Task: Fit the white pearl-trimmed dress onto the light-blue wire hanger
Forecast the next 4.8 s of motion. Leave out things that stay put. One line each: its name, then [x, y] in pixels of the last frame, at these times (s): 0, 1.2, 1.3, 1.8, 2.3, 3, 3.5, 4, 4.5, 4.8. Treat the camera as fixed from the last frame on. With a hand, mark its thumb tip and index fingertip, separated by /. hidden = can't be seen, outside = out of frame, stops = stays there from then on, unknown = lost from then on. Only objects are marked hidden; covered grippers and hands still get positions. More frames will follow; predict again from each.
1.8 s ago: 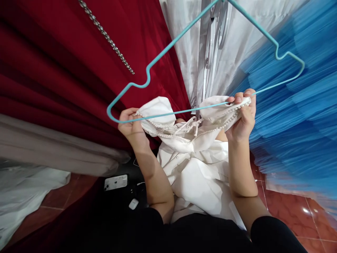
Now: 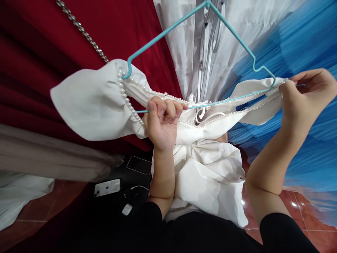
light-blue wire hanger: [200, 65] [199, 64] [198, 63] [200, 62] [209, 66] [211, 65] [203, 63] [192, 64] [189, 61] [196, 61]
white pearl-trimmed dress: [199, 149] [194, 150] [192, 150] [191, 148] [193, 150] [193, 146] [193, 152] [194, 154] [191, 151] [191, 155]
left hand: [144, 92]/[160, 116] [149, 96]/[163, 116] [152, 95]/[164, 116] [152, 86]/[162, 107] [181, 122]/[193, 122] [89, 82]/[88, 72] [175, 99]/[174, 92] [170, 102]/[168, 98] [164, 99]/[162, 96] [170, 99]/[169, 97]
right hand: [286, 86]/[290, 80] [256, 65]/[263, 60] [250, 72]/[258, 65] [228, 101]/[222, 99] [244, 96]/[232, 109] [246, 91]/[231, 112] [237, 93]/[223, 109] [235, 94]/[253, 75] [282, 80]/[282, 77] [221, 108]/[222, 108]

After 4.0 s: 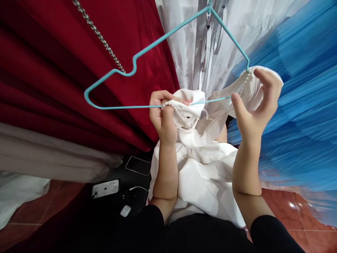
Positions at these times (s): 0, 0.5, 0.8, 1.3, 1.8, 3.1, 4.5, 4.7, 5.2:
light-blue wire hanger: [195, 65] [192, 61] [199, 62] [205, 63] [219, 64] [206, 61] [206, 64] [205, 61] [208, 63]
left hand: [172, 102]/[171, 98] [167, 99]/[165, 96] [173, 99]/[171, 97] [176, 101]/[177, 101] [125, 104]/[121, 96] [158, 89]/[166, 107] [160, 91]/[170, 104] [178, 108]/[191, 105] [135, 81]/[143, 67]
right hand: [236, 95]/[254, 76] [281, 82]/[282, 79] [222, 108]/[223, 108] [232, 106]/[225, 113] [238, 112]/[234, 114] [240, 106]/[242, 111] [257, 101]/[244, 104] [254, 98]/[237, 107] [255, 97]/[232, 105]

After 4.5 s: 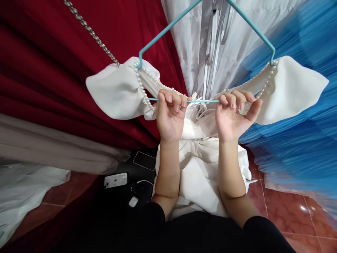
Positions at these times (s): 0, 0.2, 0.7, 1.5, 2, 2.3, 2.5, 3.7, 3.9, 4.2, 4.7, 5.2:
light-blue wire hanger: [210, 56] [209, 53] [213, 55] [201, 54] [199, 55] [193, 55] [195, 55] [219, 56] [218, 54] [218, 55] [220, 57] [215, 54]
white pearl-trimmed dress: [199, 148] [199, 147] [198, 147] [197, 149] [199, 152] [200, 151] [201, 151] [192, 155] [191, 156] [193, 157] [192, 158] [197, 154]
left hand: [161, 88]/[171, 101] [180, 106]/[193, 103] [135, 78]/[142, 62] [179, 106]/[176, 90] [175, 94]/[176, 93] [167, 96]/[168, 91] [169, 95]/[170, 91] [103, 95]/[95, 82] [105, 69]/[111, 50] [101, 81]/[97, 62] unknown
right hand: [269, 97]/[253, 100] [266, 94]/[245, 104] [268, 92]/[240, 102] [257, 89]/[236, 103] [257, 93]/[274, 85] [288, 68]/[283, 57] [304, 75]/[302, 70] [223, 105]/[214, 97] [222, 105]/[214, 97] [218, 106]/[213, 99] [220, 105]/[211, 100] [218, 106]/[210, 98]

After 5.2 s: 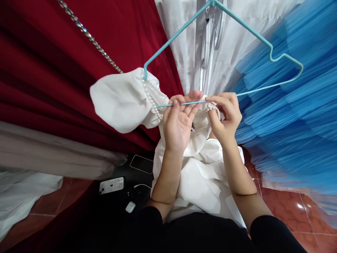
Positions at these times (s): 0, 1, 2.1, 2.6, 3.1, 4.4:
light-blue wire hanger: [210, 60] [191, 60] [212, 62] [211, 61] [215, 61] [193, 60]
white pearl-trimmed dress: [195, 155] [200, 147] [196, 150] [194, 150] [195, 147] [199, 150]
left hand: [179, 99]/[188, 104] [135, 92]/[163, 107] [173, 98]/[188, 106] [161, 100]/[149, 79] [109, 83]/[103, 82] [156, 98]/[154, 96]
right hand: [213, 107]/[206, 101] [290, 77]/[292, 72] [244, 96]/[229, 106] [248, 94]/[226, 109] [249, 95]/[224, 109] [288, 67]/[284, 58]

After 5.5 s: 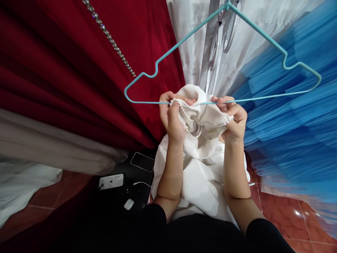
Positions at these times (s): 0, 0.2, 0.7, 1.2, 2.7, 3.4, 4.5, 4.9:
light-blue wire hanger: [222, 63] [228, 62] [228, 63] [230, 62] [206, 63] [211, 61] [223, 63] [219, 63]
white pearl-trimmed dress: [200, 156] [198, 156] [193, 157] [198, 157] [204, 149] [200, 149] [202, 146] [197, 153]
left hand: [176, 98]/[175, 98] [179, 105]/[177, 103] [117, 84]/[110, 77] [185, 99]/[193, 108] [150, 93]/[162, 99] [161, 96]/[171, 102] [112, 79]/[104, 68] [168, 106]/[163, 106]
right hand: [224, 120]/[224, 118] [227, 114]/[225, 114] [226, 113]/[226, 112] [227, 115]/[226, 112] [296, 75]/[291, 81] [229, 99]/[219, 95] [259, 100]/[233, 105] [254, 99]/[232, 104]

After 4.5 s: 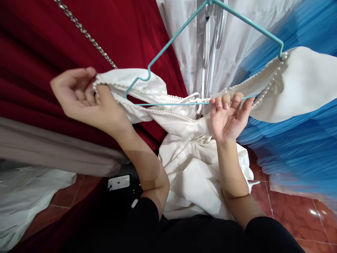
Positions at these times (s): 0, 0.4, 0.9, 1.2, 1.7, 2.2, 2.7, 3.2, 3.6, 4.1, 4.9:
light-blue wire hanger: [213, 60] [210, 60] [207, 59] [208, 62] [209, 59] [209, 61] [200, 61] [195, 62] [196, 59] [213, 60] [221, 60]
white pearl-trimmed dress: [197, 146] [195, 154] [196, 156] [196, 156] [195, 156] [195, 155] [196, 154] [201, 153] [200, 151] [198, 153] [190, 158]
left hand: [105, 86]/[95, 76] [164, 108]/[160, 108] [184, 125]/[179, 113] [174, 119]/[170, 116] [173, 119]/[170, 116] [165, 113]/[162, 114] [171, 103]/[175, 102] [163, 103]/[164, 100] [159, 94]/[158, 96] [167, 94]/[169, 94] [136, 115]/[130, 112]
right hand: [254, 95]/[228, 103] [249, 94]/[227, 101] [251, 97]/[227, 102] [251, 96]/[225, 102] [254, 95]/[229, 101] [252, 94]/[231, 101] [236, 99]/[219, 96] [256, 68]/[250, 72] [286, 71]/[289, 69] [220, 111]/[226, 106] [237, 108]/[227, 108]

